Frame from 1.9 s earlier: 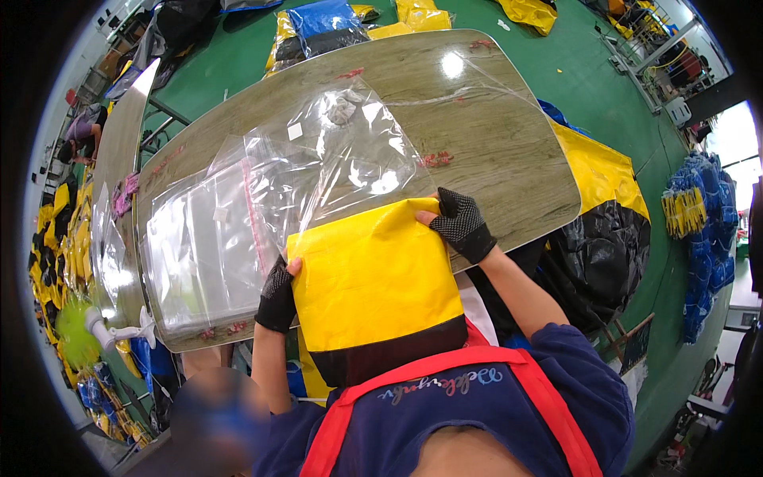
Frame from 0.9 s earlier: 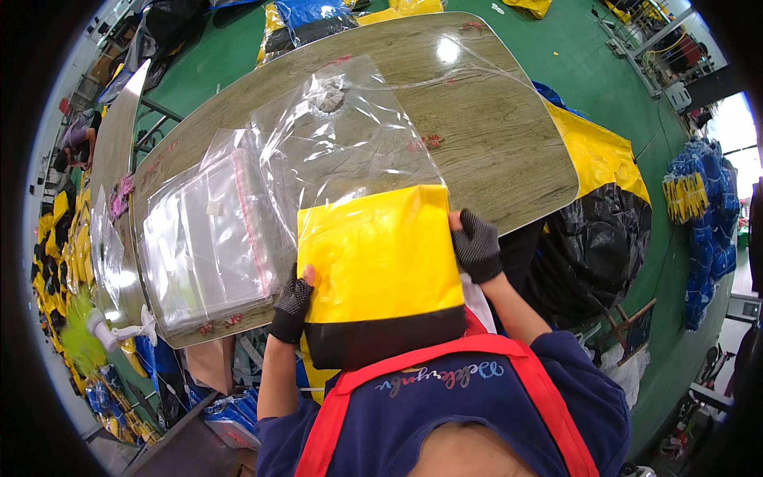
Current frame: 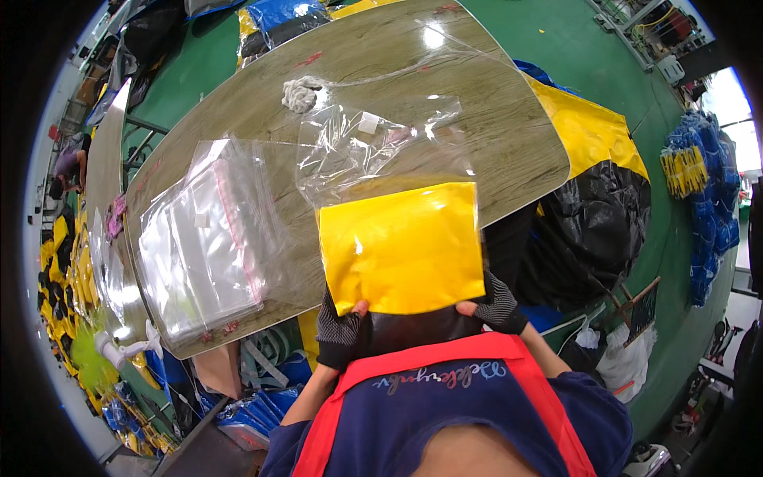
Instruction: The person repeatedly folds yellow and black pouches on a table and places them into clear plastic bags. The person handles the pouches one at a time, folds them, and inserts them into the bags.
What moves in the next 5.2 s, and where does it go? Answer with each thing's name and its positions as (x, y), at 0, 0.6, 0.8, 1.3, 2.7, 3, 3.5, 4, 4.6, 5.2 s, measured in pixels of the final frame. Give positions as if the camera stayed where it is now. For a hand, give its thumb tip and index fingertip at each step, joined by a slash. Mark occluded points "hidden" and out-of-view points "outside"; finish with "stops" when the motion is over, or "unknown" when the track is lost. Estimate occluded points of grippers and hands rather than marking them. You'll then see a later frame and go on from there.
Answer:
yellow and black pouch: (403, 262) (406, 262) (401, 262) (405, 268) (435, 261) (420, 268) (418, 268) (408, 266) (393, 272) (391, 266)
clear plastic bag: (387, 167) (386, 163) (384, 166) (397, 164) (419, 186) (415, 202) (411, 203) (398, 208) (385, 225) (387, 225)
left hand: (364, 305)/(344, 282) (350, 248)/(333, 216) (326, 231)/(325, 216) (364, 334)/(356, 293) (369, 284)/(366, 267) (337, 279)/(350, 260) (336, 250)/(352, 249) (340, 279)/(341, 263) (314, 260)/(329, 248) (363, 343)/(349, 302)
right hand: (458, 307)/(461, 271) (450, 224)/(460, 191) (453, 245)/(451, 210) (466, 331)/(473, 267) (487, 225)/(480, 215) (475, 261)/(466, 244) (477, 231)/(466, 227) (465, 230)/(458, 221) (455, 245)/(447, 240) (456, 324)/(454, 275)

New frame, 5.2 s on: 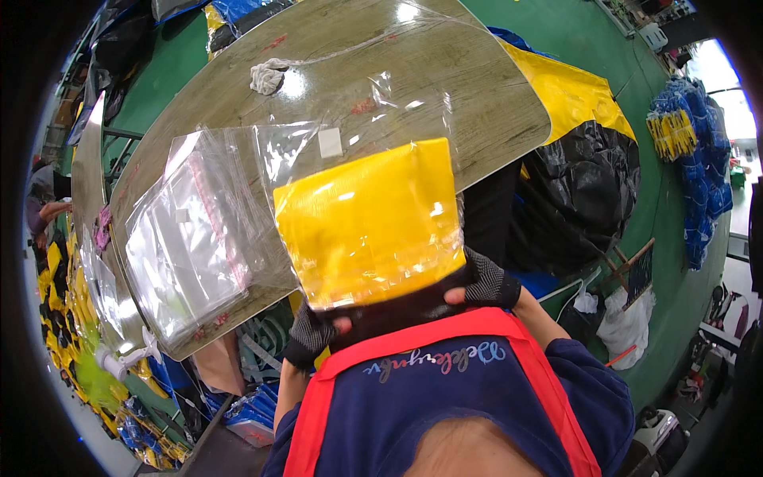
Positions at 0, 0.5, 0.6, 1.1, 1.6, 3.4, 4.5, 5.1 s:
yellow and black pouch: (372, 238) (377, 232) (373, 238) (332, 163) (328, 150) (372, 131) (405, 86) (395, 91)
clear plastic bag: (364, 197) (368, 184) (364, 196) (276, 151) (270, 138) (313, 111) (403, 92) (393, 100)
left hand: (351, 322)/(333, 281) (318, 272)/(310, 250) (335, 296)/(326, 276) (382, 276)/(379, 254) (428, 199)/(454, 129) (455, 138)/(467, 101) (379, 138)/(310, 31) (160, 129)/(201, 77)
right hand: (445, 294)/(439, 243) (436, 263)/(436, 220) (440, 289)/(438, 248) (415, 184)/(445, 129) (419, 185)/(437, 135) (452, 149)/(469, 114) (455, 134)/(505, 26) (547, 28)/(527, 14)

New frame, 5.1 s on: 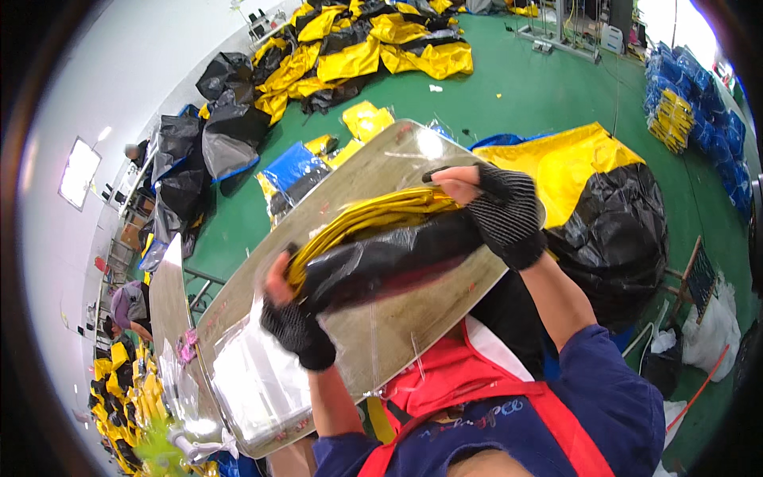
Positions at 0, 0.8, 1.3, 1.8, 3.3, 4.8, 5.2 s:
yellow and black pouch: (381, 248) (395, 256) (401, 262) (390, 240) (451, 332) (414, 319) (422, 340)
clear plastic bag: (381, 253) (396, 258) (401, 262) (389, 234) (441, 313) (411, 313) (422, 335)
left hand: (269, 277)/(284, 250) (282, 245)/(306, 240) (337, 283)/(323, 262) (265, 253)/(260, 237) (338, 267)/(351, 265) (327, 307)/(334, 301) (366, 280)/(368, 263)
right hand: (444, 173)/(439, 165) (434, 155)/(409, 154) (440, 205)/(432, 206) (442, 134)/(428, 141) (344, 268)/(352, 261) (444, 235)/(434, 233) (415, 284)/(400, 267)

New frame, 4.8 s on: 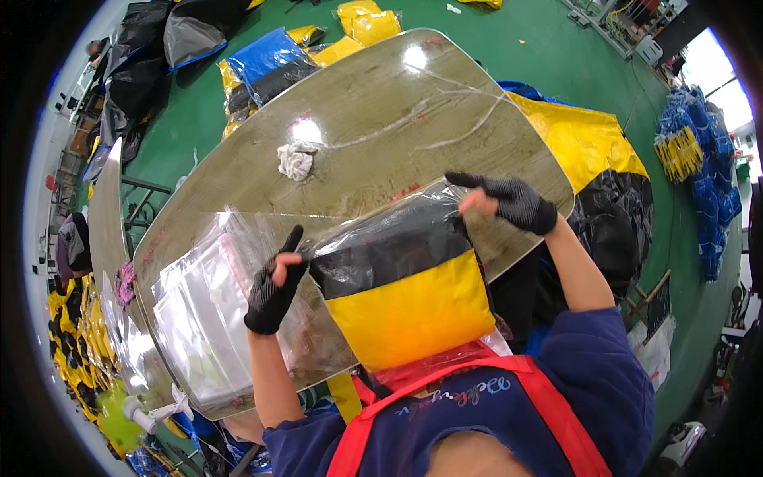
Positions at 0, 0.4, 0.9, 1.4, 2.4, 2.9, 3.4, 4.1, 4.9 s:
yellow and black pouch: (403, 289) (400, 310) (296, 194) (335, 35) stops
clear plastic bag: (401, 280) (401, 304) (295, 189) (335, 35) stops
yellow and black pouch: (598, 176) (598, 176) (593, 197) (625, 165) (399, 220) (389, 220) (385, 216) (367, 231) (375, 217)
left hand: (295, 268)/(304, 256) (353, 235)/(359, 212) (228, 193)/(257, 180) (494, 148)/(486, 137) (211, 188)/(201, 174) (210, 244)/(191, 237) (209, 264)/(198, 255) (376, 226)/(371, 185) (435, 224)/(430, 186)
right hand: (474, 202)/(457, 193) (422, 256)/(406, 230) (525, 199)/(531, 192) (637, 142)/(639, 131) (545, 164)/(555, 163) (524, 148)/(533, 141) (545, 116)/(543, 102) (485, 135)/(512, 111) (490, 166)/(501, 153)

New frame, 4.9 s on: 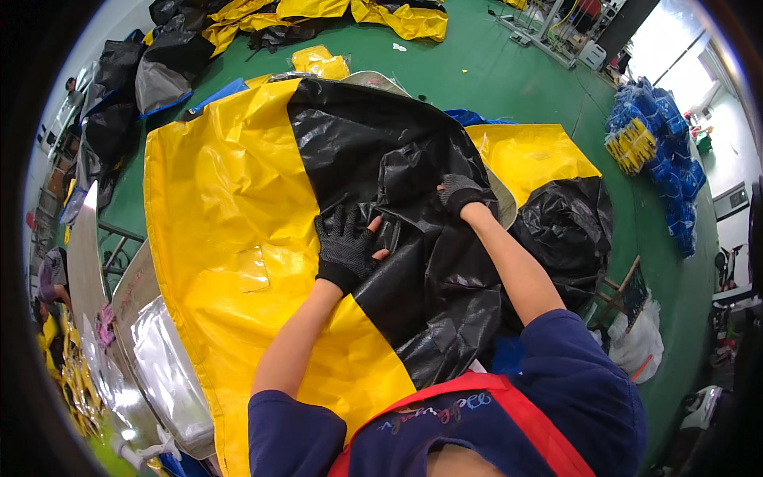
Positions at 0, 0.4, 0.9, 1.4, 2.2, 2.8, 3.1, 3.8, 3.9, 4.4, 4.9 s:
yellow and black pouch: (328, 250) (323, 260) (330, 250) (315, 252) (347, 314) (345, 324) (334, 325) (367, 316) (370, 318) (348, 275) (341, 291)
left hand: (383, 250)/(374, 216) (384, 253)/(376, 219) (385, 253)/(370, 215) (409, 239)/(392, 191) (132, 336)/(117, 314) (239, 371)/(223, 352) (239, 455)/(255, 428) (253, 352)/(246, 322) (373, 313)/(387, 271) (383, 326)/(392, 299) (230, 390)/(216, 382)
right hand: (431, 192)/(441, 178) (417, 216)/(420, 213) (488, 173)/(496, 163) (346, 95)/(347, 80) (480, 290)/(458, 268) (417, 233)/(413, 182) (413, 372)/(384, 371) (455, 349)/(443, 342) (455, 351)/(442, 345) (372, 234)/(371, 222) (378, 225)/(373, 219)

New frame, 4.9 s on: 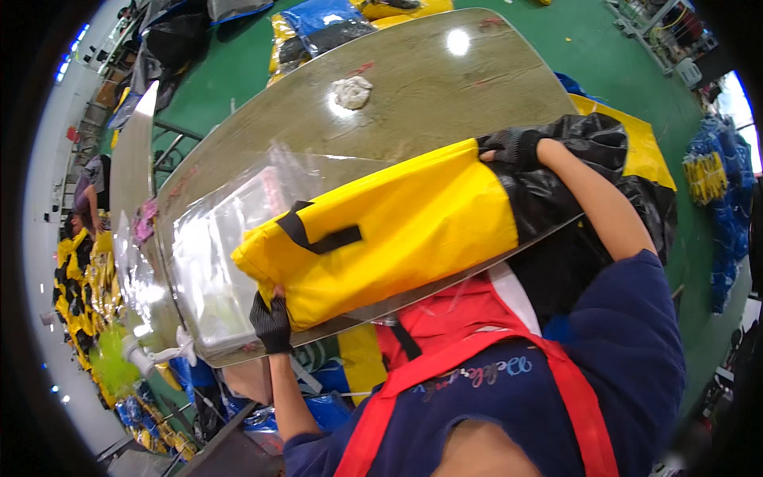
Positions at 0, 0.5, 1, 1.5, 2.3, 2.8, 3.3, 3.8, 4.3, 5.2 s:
yellow and black pouch: (429, 215) (455, 199) (452, 200) (406, 220) (382, 229) (446, 195) (470, 199) (524, 145) (500, 137) (409, 274)
clear plastic bag: hidden hidden hidden hidden hidden (253, 242) (253, 242) (253, 242) (253, 242) (283, 213)
left hand: (275, 298)/(260, 287) (463, 220)/(448, 173) (532, 184)/(516, 141) (431, 203)/(440, 175) (271, 255)/(278, 227) (501, 192)/(507, 150) (483, 155)/(497, 142) (452, 151)/(448, 144) (381, 94)/(376, 98) (346, 242)/(343, 216)
right hand: (482, 158)/(475, 151) (546, 164)/(558, 146) (589, 160)/(601, 150) (472, 231)/(450, 205) (384, 234)/(369, 211) (407, 256)/(401, 238) (494, 255)/(499, 209) (544, 176)/(553, 154) (547, 142)/(540, 135) (450, 243)/(446, 226)

